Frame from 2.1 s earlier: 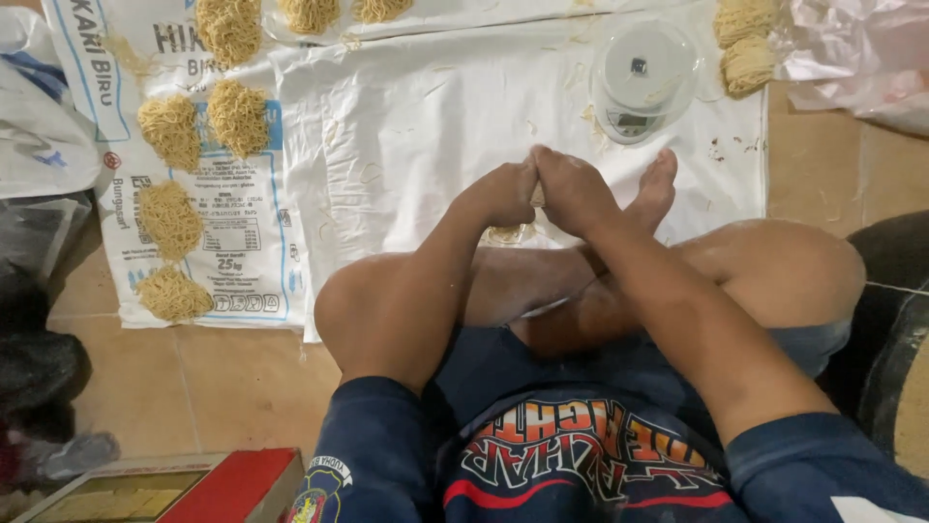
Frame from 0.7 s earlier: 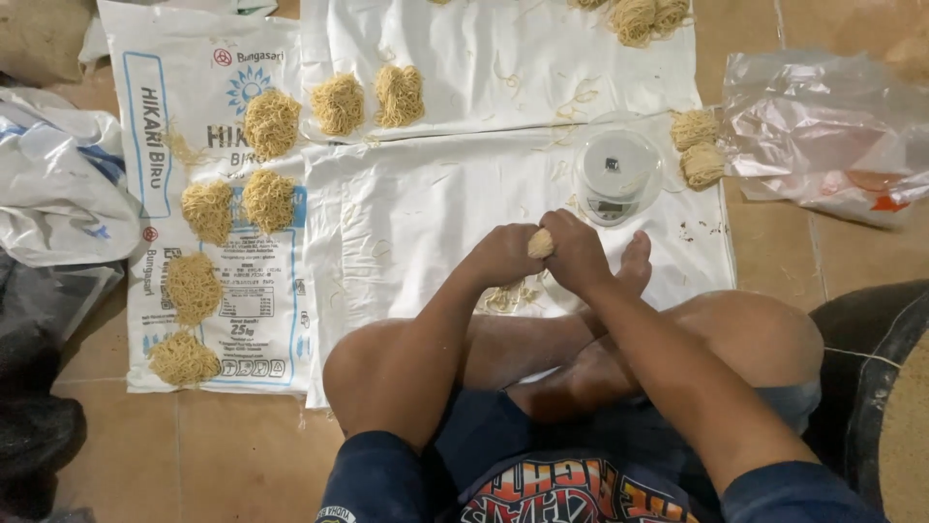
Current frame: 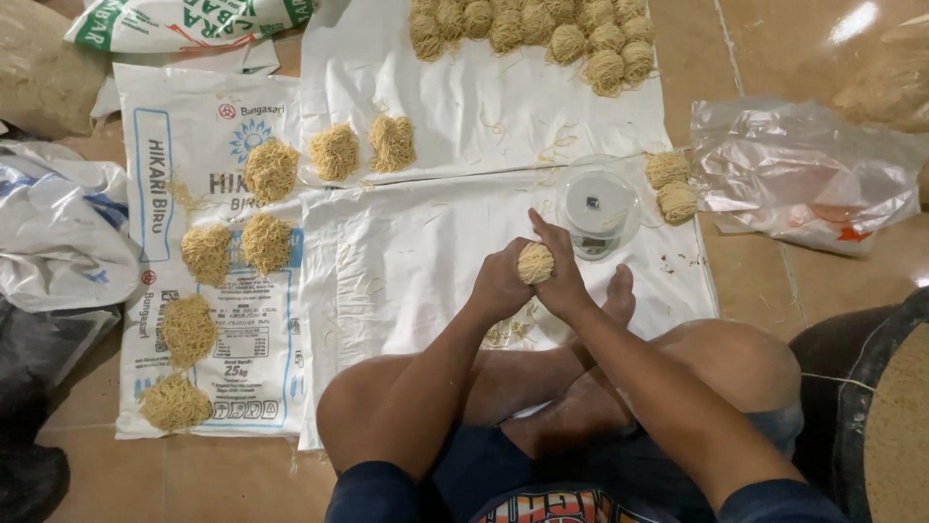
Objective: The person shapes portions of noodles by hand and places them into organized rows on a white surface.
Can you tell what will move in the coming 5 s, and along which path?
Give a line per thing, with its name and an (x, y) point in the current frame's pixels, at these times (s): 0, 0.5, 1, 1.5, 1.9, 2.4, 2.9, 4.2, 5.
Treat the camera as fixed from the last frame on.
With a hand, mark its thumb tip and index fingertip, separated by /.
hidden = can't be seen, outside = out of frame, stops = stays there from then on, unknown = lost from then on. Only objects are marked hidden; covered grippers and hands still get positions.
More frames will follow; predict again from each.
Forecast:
yellow noodle portion: (536, 263) (532, 257) (525, 276) (527, 261) (529, 262) (531, 262) hidden (545, 243) (691, 243)
left hand: (537, 284)/(535, 252) (529, 273)/(522, 256) (531, 301)/(518, 266) (532, 280)/(526, 235) (524, 266)/(523, 254) (532, 281)/(529, 237) (528, 262)/(525, 246) (533, 192)/(546, 213) (705, 246)/(683, 254)
right hand: (520, 269)/(531, 212) (532, 274)/(533, 240) (522, 245)/(521, 263) (533, 213)/(516, 238) (538, 220)/(521, 252) (537, 209)/(514, 241) (531, 211)/(523, 247) (528, 276)/(528, 211) (708, 268)/(702, 241)

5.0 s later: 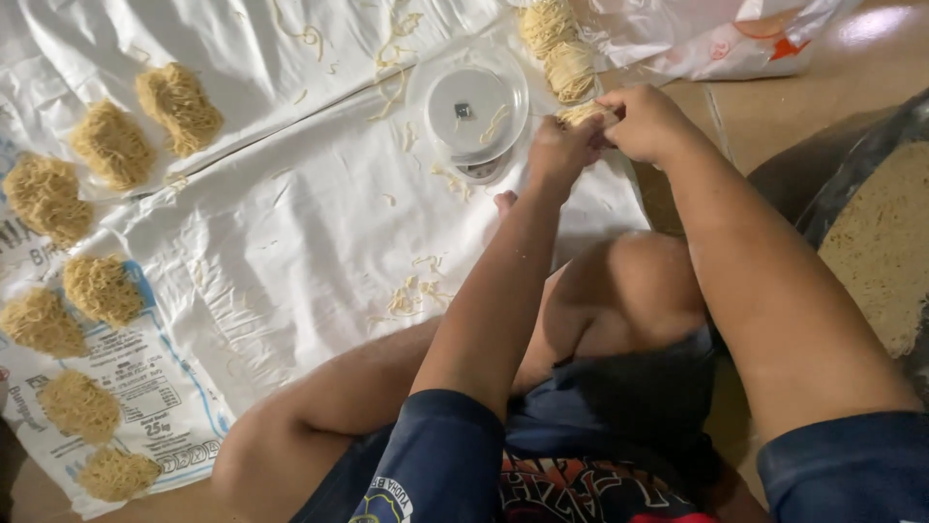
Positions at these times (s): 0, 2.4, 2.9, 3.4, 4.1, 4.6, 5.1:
yellow noodle portion: (582, 118) hidden hidden (608, 135) stops
yellow noodle portion: (118, 474) (38, 519) (0, 480) (385, 232) (427, 242) (426, 245) (423, 233)
left hand: (597, 118)/(578, 132) outside (26, 496)/outside (404, 253)/(373, 220) (414, 244)/(401, 222) (413, 249)/(391, 221) (404, 220)/(389, 206)
right hand: (612, 137)/(600, 102) (522, 94)/(508, 74) (480, 146)/(480, 119) (482, 214)/(490, 183) (483, 215)/(483, 188) stops

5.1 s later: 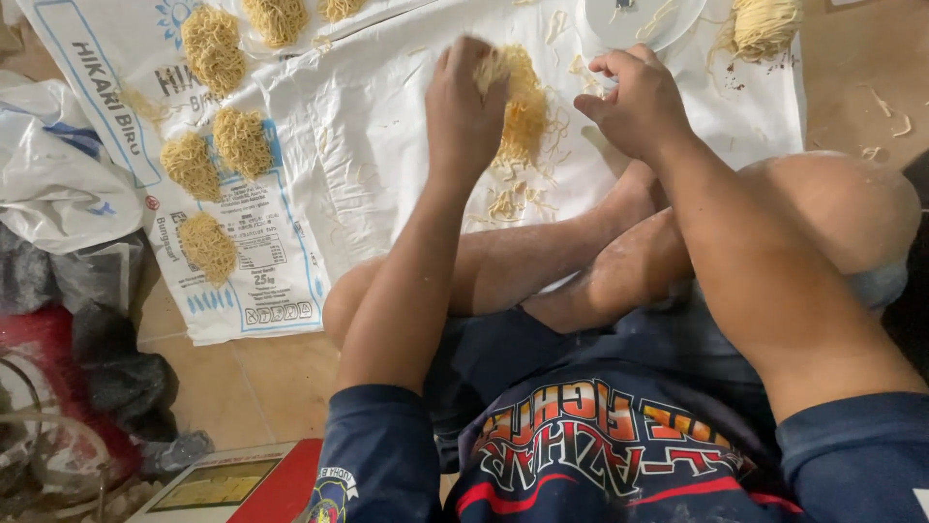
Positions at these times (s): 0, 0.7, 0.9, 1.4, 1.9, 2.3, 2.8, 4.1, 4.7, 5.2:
yellow noodle portion: (515, 105) (527, 129) (521, 119) (514, 97) (513, 103) (502, 127) (487, 121) (552, 165) (542, 146) (547, 140)
left hand: (500, 80)/(489, 59) (508, 105)/(505, 102) (495, 91)/(485, 87) (483, 145)/(485, 126) (524, 149)/(504, 133) (489, 144)/(480, 119) (489, 150)/(484, 114) (556, 165)/(550, 144) (540, 164)/(539, 142) (551, 170)/(535, 142)
right hand: (585, 106)/(592, 70) (581, 110)/(591, 78) (582, 110)/(591, 77) (582, 110)/(592, 78) (582, 117)/(590, 87) (572, 123)/(578, 86) (495, 139)/(451, 79) (544, 191)/(529, 118) (557, 140)/(552, 128) (544, 142)/(560, 125)

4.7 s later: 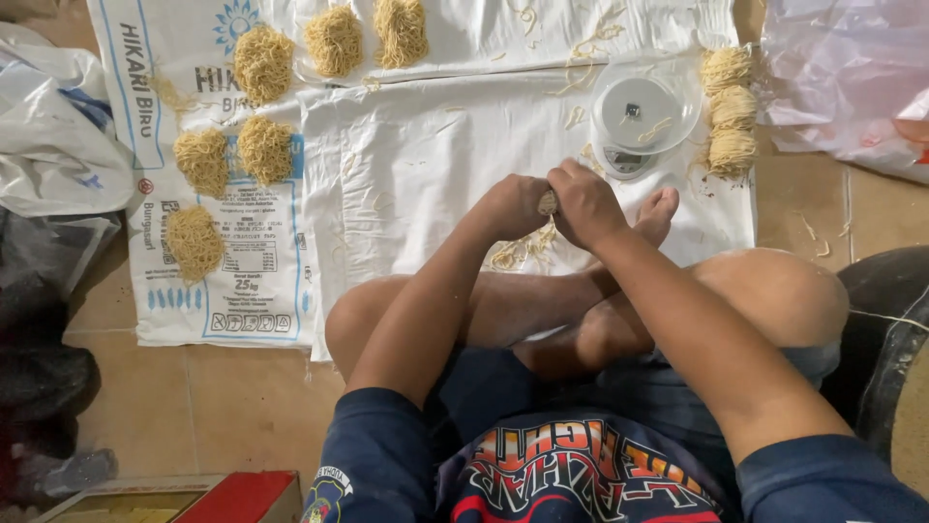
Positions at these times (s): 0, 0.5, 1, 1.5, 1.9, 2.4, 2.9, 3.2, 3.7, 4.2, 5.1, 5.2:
yellow noodle portion: (547, 203) (555, 197) (561, 184) (554, 181) (545, 184) (549, 194) (547, 190) (552, 191) (559, 192) (559, 186) (557, 173) (541, 164)
left hand: (544, 218)/(544, 200) (557, 222)/(545, 198) (570, 215)/(554, 151) (553, 201)/(545, 181) (528, 197)/(522, 191) (562, 222)/(531, 180) (542, 203)/(544, 163) (544, 198)/(542, 183) (560, 212)/(556, 154) (543, 191)/(542, 178) (587, 183)/(569, 140) (563, 153)/(554, 130)
right hand: (560, 201)/(558, 190) (550, 200)/(567, 188) (553, 194)/(554, 133) (554, 194)/(556, 167) (552, 181)/(542, 162) (558, 152)/(552, 179) (548, 136)/(550, 164) (557, 141)/(544, 171) (565, 128)/(544, 160) (550, 130)/(554, 172) (593, 110)/(564, 107) (579, 110)/(544, 119)

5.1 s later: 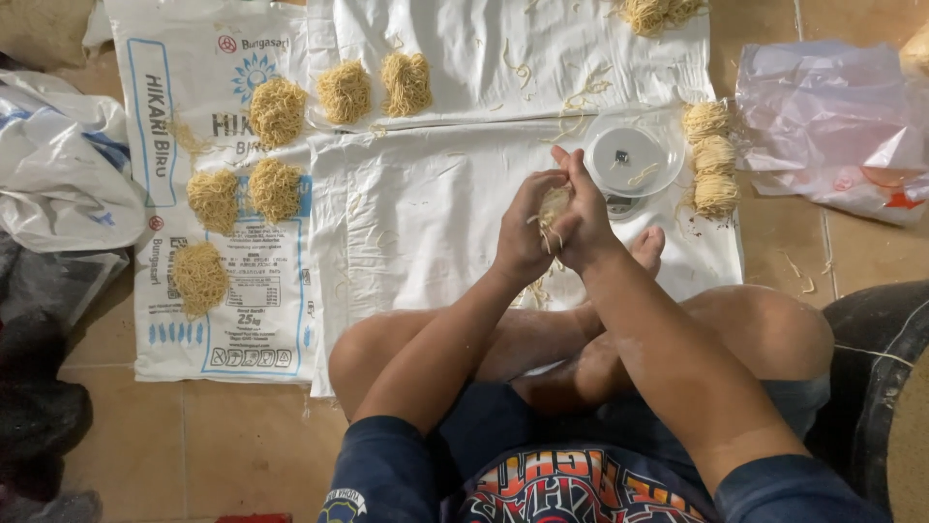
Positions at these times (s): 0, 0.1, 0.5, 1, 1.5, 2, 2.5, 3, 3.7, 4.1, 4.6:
yellow noodle portion: (553, 211) (538, 202) (522, 187) (525, 213) (540, 214) (569, 204) (724, 227) (720, 245) (703, 237) (712, 236) (712, 236)
yellow noodle portion: (199, 278) (199, 278) (199, 278) (199, 278) (199, 278) (199, 278) (199, 278) (199, 278) (199, 278) (199, 278) (197, 254)
left hand: (582, 220)/(564, 181) (559, 192)/(550, 172) (512, 158)/(525, 159) (527, 178)/(536, 183) (524, 168)/(535, 198) (582, 190)/(575, 203) (733, 234)/(727, 225) (731, 250)/(710, 224) (688, 260)/(688, 263) (382, 198)/(364, 157) (216, 247)/(172, 259)
right hand: (586, 155)/(559, 151) (573, 154)/(540, 161) (516, 215)/(511, 227) (515, 212)/(547, 216) (548, 180)/(546, 196) (593, 171)/(587, 198) (754, 237)/(739, 217) (745, 257)/(747, 233) (723, 230)/(736, 201) (645, 210)/(648, 185) (685, 188)/(684, 183)

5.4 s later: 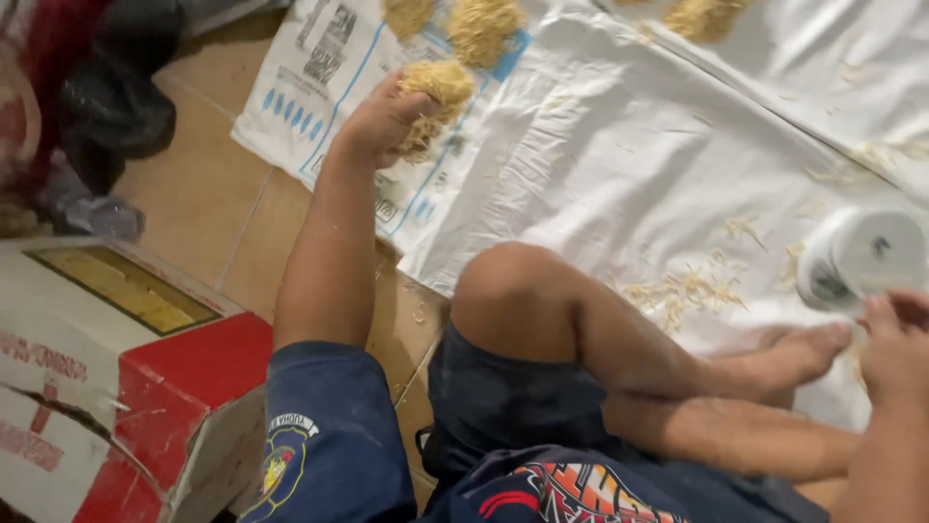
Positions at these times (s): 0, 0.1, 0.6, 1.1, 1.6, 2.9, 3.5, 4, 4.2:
yellow noodle portion: (433, 102) (506, 119) (763, 287) (724, 310) (793, 319) (737, 308) (768, 286) (740, 275) (741, 293)
left hand: (429, 107)/(430, 75) (503, 134)/(520, 97) (766, 309)/(780, 269) (729, 296)/(728, 287) (849, 295)/(847, 286) (746, 302)/(777, 266) (715, 308)/(768, 273) (752, 313)/(767, 263) (765, 294)/(773, 275)
right hand: (878, 307)/(890, 297) (863, 313)/(878, 307) (873, 347)/(891, 346) (854, 350)/(876, 346) (854, 349)/(872, 344) (845, 349)/(866, 347) (841, 348)/(864, 345) (830, 352)/(851, 347) (836, 354)/(855, 350)

